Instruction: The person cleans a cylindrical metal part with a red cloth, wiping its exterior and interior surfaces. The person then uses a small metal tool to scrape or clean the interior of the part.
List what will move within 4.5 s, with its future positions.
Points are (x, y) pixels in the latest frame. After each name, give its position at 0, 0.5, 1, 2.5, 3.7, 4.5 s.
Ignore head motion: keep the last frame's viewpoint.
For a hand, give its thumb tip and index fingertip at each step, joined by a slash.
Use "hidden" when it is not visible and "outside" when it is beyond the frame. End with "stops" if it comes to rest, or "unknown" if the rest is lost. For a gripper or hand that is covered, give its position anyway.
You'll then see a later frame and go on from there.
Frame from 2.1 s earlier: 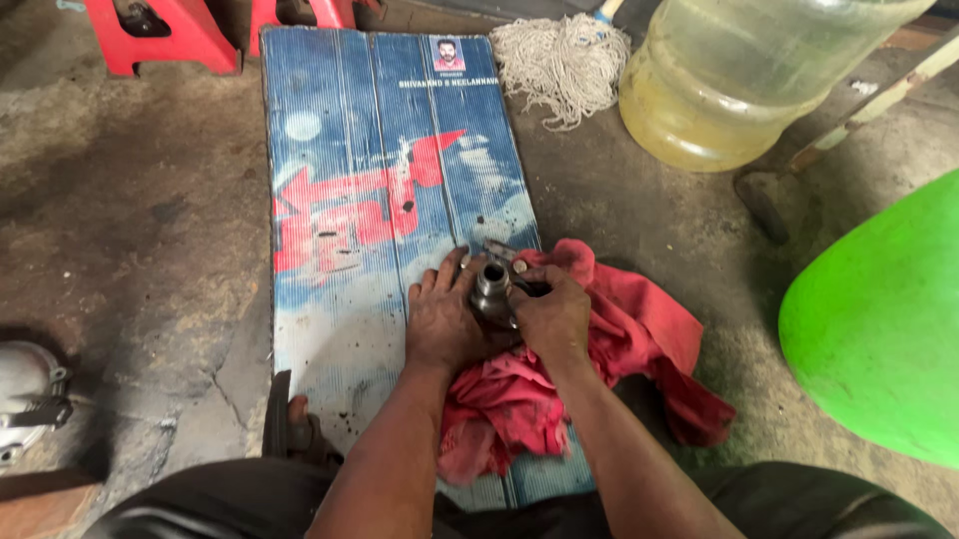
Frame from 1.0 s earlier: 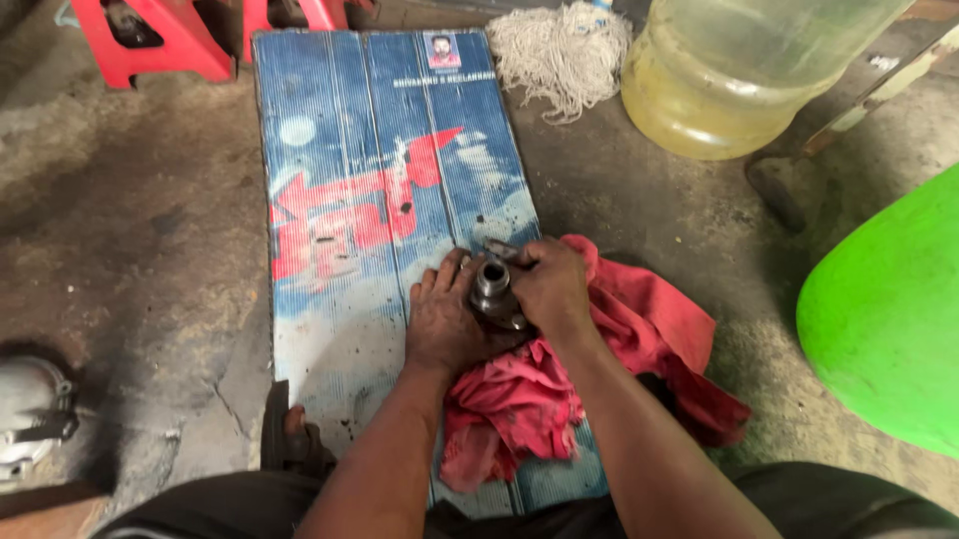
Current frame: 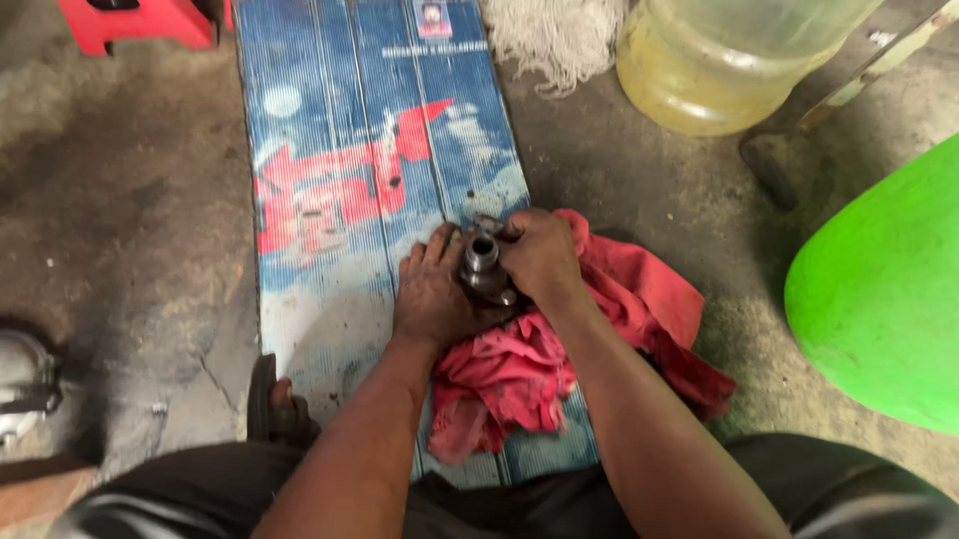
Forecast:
small dark piece of sandpaper: (506, 237) (519, 260) (502, 232) (495, 233) (504, 235) (532, 263)
right hand: (502, 252)/(515, 251) (492, 253)/(507, 244) (494, 245)/(511, 244) (486, 251)/(531, 208) (485, 244)/(573, 220) (544, 247)/(557, 254)

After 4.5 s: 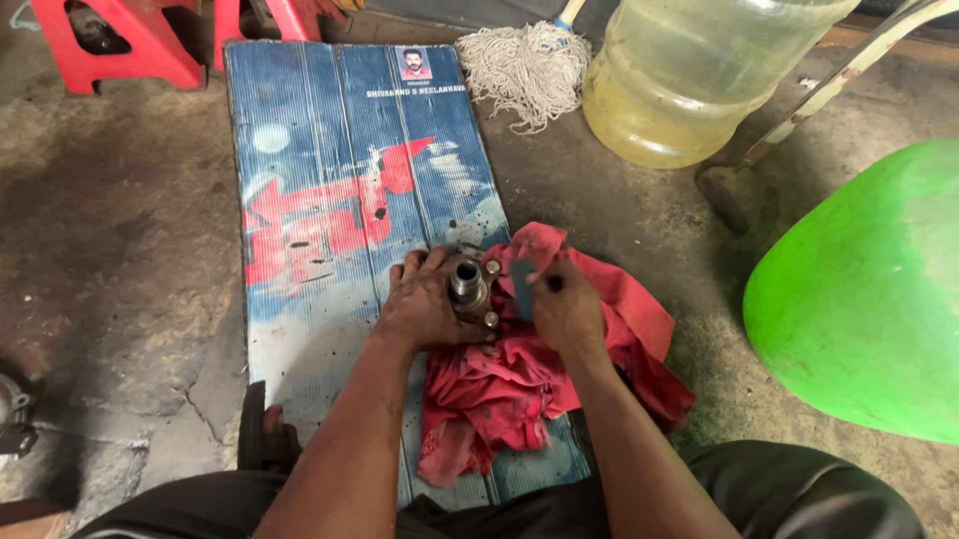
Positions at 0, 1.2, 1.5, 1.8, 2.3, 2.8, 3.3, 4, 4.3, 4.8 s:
small dark piece of sandpaper: (521, 286) (527, 289) (508, 286) (509, 304) (507, 287) (509, 318) (507, 296) (506, 286) (505, 293) (509, 311)
left hand: (488, 341)/(471, 254) (500, 362)/(463, 250) (493, 356)/(462, 255) (485, 358)/(453, 250) (488, 359)/(461, 248) (482, 354)/(468, 248) (477, 359)/(472, 252) (475, 358)/(472, 249) (473, 358)/(472, 248) (466, 353)/(471, 247)
right hand: (533, 271)/(545, 278) (512, 318)/(512, 266) (514, 359)/(493, 285) (527, 371)/(495, 289) (525, 352)/(498, 282) (544, 374)/(497, 297) (528, 366)/(503, 286) (537, 369)/(499, 285) (536, 365)/(500, 285) (556, 380)/(497, 294)

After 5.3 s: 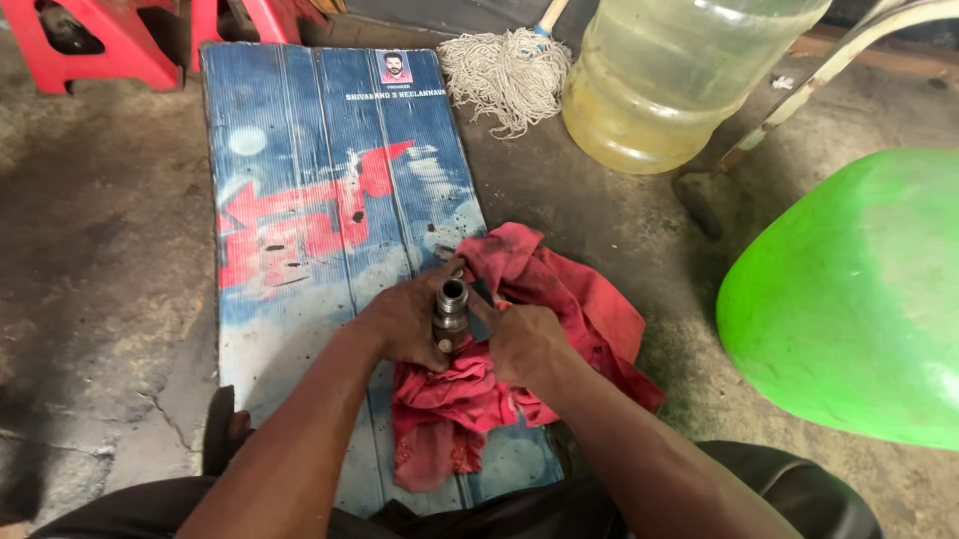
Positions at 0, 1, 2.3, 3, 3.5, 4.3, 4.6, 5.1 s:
metal wheel hub with spindle and studs: (451, 313) (455, 303) (458, 289) (455, 291) (444, 296) (459, 288) (447, 293) (441, 293)
small dark piece of sandpaper: (484, 295) (485, 290) (493, 297) (494, 323) (508, 311) (523, 283) (486, 286) (469, 309)
left hand: (444, 370)/(458, 261) (441, 362)/(459, 252) (453, 354)/(449, 240) (458, 348)/(448, 248) (457, 349)/(444, 265) (479, 310)/(458, 255) (473, 317)/(440, 260) (458, 329)/(444, 271)
right hand: (522, 369)/(474, 286) (506, 354)/(480, 289) (489, 356)/(479, 282) (508, 348)/(529, 302) (504, 326)/(506, 309) (518, 293)/(508, 269) (476, 310)/(466, 275) (467, 358)/(456, 265)

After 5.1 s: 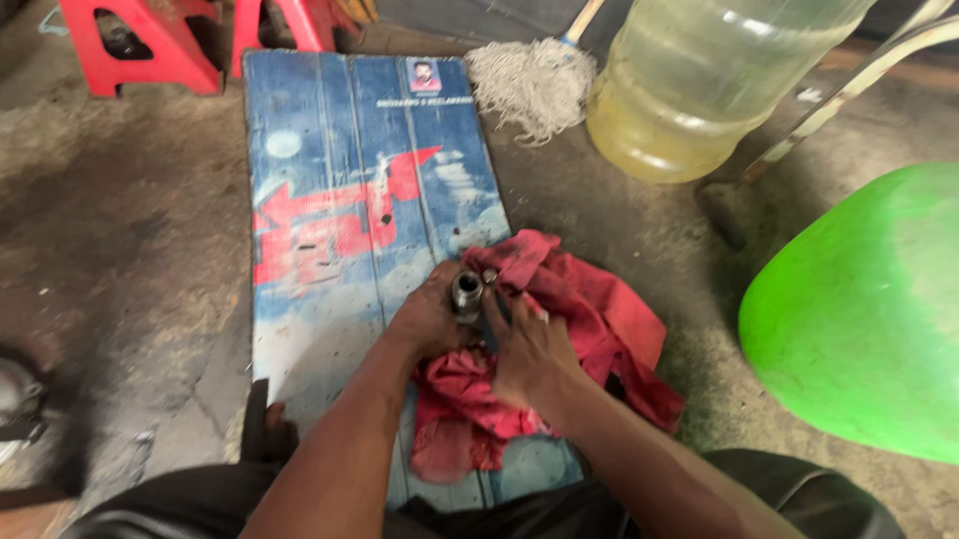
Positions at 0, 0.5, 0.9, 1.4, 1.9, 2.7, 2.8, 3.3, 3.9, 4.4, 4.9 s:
small dark piece of sandpaper: (496, 317) (509, 287) (504, 290) (502, 297) (501, 290) (523, 288) (524, 288) (520, 292) (507, 279) (512, 285) (503, 273)
left hand: (484, 337)/(473, 281) (495, 330)/(476, 277) (491, 329)/(470, 278) (490, 333)/(466, 279) (486, 338)/(473, 246) (492, 332)/(475, 243) (492, 332)/(474, 244) (491, 331)/(477, 242) (491, 327)/(479, 238) (493, 328)/(473, 234) (487, 330)/(472, 232)
right hand: (492, 365)/(485, 275) (511, 322)/(485, 288) (495, 330)/(485, 295) (518, 344)/(494, 292) (518, 342)/(486, 292) (497, 295)/(506, 280) (494, 296)/(506, 272) (497, 295)/(505, 289) (498, 280)/(499, 274) (494, 283)/(500, 287) (496, 273)/(502, 267)

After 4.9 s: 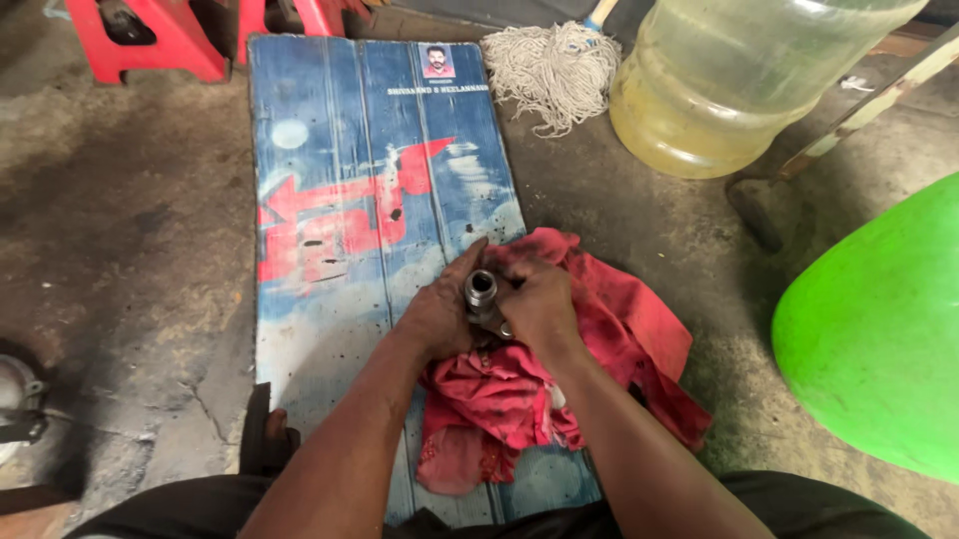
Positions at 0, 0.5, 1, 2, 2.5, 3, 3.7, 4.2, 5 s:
metal wheel hub with spindle and studs: (482, 301) (488, 300) (482, 298) (483, 304) (475, 297) (505, 244) (479, 261) (489, 259) (474, 257)
small dark piece of sandpaper: (512, 280) (515, 291) (517, 303) (524, 313) (526, 314) (572, 240) (546, 268) (534, 291) (535, 303)
left hand: (495, 342)/(480, 236) (505, 342)/(478, 233) (497, 340)/(475, 232) (498, 347)/(480, 235) (484, 345)/(485, 286) (502, 312)/(526, 159) (400, 229)/(473, 211) (399, 209)/(493, 196) (374, 229)/(456, 194)
right hand: (506, 279)/(512, 273) (508, 299)/(514, 303) (501, 297)/(497, 285) (511, 312)/(502, 300) (523, 326)/(518, 297) (564, 241)/(550, 237) (532, 273)/(524, 257) (524, 291)/(514, 278) (509, 291)/(500, 280)

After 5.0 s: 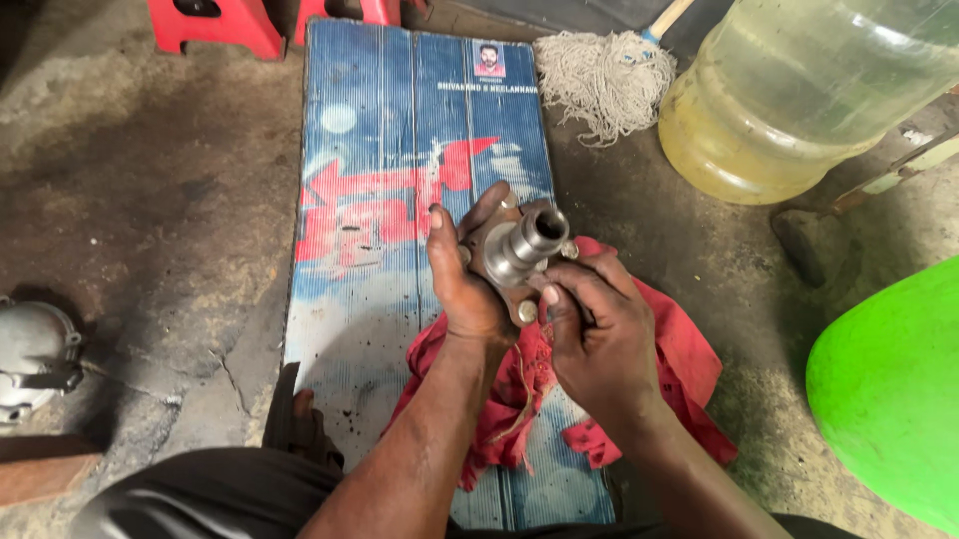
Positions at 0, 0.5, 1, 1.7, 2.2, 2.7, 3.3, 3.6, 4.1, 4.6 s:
metal wheel hub with spindle and studs: (518, 252) (532, 256) (522, 258) (518, 258) (520, 261) (514, 257) (528, 268) (539, 276) stops
red cloth: (547, 367) (547, 367) (547, 367) (547, 367) (547, 367) (547, 367) (631, 349) (578, 369) (564, 368) (564, 378)
small dark piece of sandpaper: (577, 304) (599, 299) (588, 306) (586, 294) (586, 299) (596, 292) (743, 311) (612, 308) (573, 316) hidden
left hand: (425, 212)/(506, 187) (441, 213)/(513, 179) (440, 214)/(508, 184) (442, 223)/(514, 192) (452, 225)/(522, 193) (444, 219)/(515, 191) (460, 213)/(543, 201) (485, 213)/(553, 206) (479, 228)/(537, 216) (477, 221)/(536, 209)
right hand: (552, 289)/(544, 277) (571, 270)/(573, 266) (558, 275)/(558, 264) (563, 274)/(566, 273) (564, 273)/(570, 277) (569, 284)/(572, 278) (719, 333)/(734, 334) (581, 334)/(579, 285) (568, 351)/(552, 332) (572, 332)/(579, 290)

